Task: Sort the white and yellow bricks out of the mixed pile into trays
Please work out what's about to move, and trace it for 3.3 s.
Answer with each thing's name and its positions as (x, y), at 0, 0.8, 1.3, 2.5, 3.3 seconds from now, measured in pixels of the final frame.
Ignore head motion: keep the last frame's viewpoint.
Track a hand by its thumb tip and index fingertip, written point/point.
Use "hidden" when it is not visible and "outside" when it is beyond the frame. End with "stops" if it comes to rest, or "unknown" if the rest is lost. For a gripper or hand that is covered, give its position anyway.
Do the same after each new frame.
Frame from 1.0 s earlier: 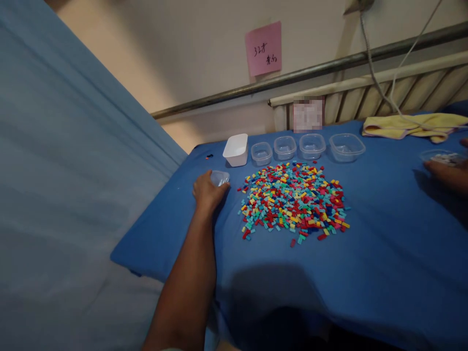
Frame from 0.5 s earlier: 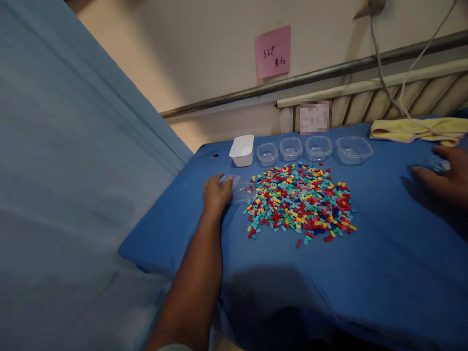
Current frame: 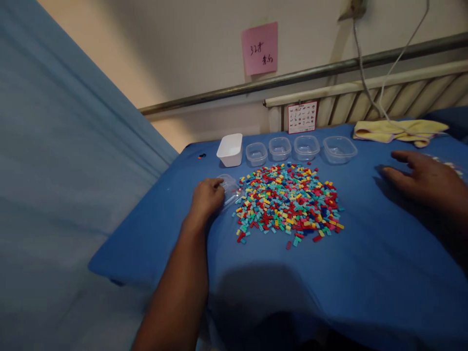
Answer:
larger clear plastic lid: (231, 194) (323, 178) (370, 175) (381, 173) (381, 173)
pile of mixed colored bricks: (287, 201) (287, 201) (286, 197) (280, 187) (281, 190)
left hand: (217, 187)/(222, 179) (299, 205)/(293, 175) (256, 180)/(256, 172) (342, 244)/(344, 224) (310, 190)/(300, 172)

